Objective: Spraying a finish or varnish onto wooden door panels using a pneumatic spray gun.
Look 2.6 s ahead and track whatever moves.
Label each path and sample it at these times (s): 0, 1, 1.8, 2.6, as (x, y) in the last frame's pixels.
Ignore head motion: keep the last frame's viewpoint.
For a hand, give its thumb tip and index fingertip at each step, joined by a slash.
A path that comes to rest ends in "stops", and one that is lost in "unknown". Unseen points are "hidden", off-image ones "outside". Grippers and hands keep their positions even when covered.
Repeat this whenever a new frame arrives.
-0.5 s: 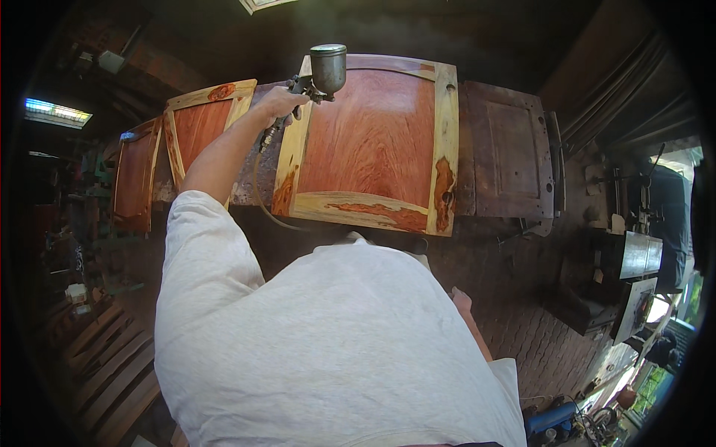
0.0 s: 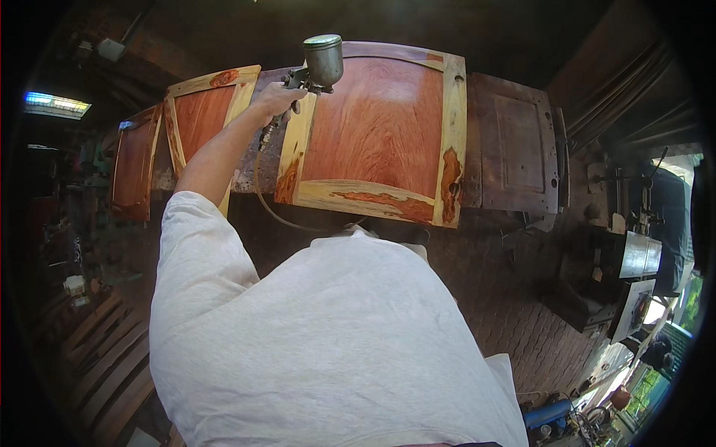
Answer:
metal spray gun with cup and air hose: (317, 68) (308, 59) (321, 49) (307, 74)
left hand: (305, 92)/(299, 102) (298, 82)/(295, 92) (309, 70)/(304, 79) (293, 95)/(288, 105)
right hand: (433, 293)/(436, 295) (444, 282)/(443, 283) (452, 273)/(449, 273) (443, 268)/(441, 268)

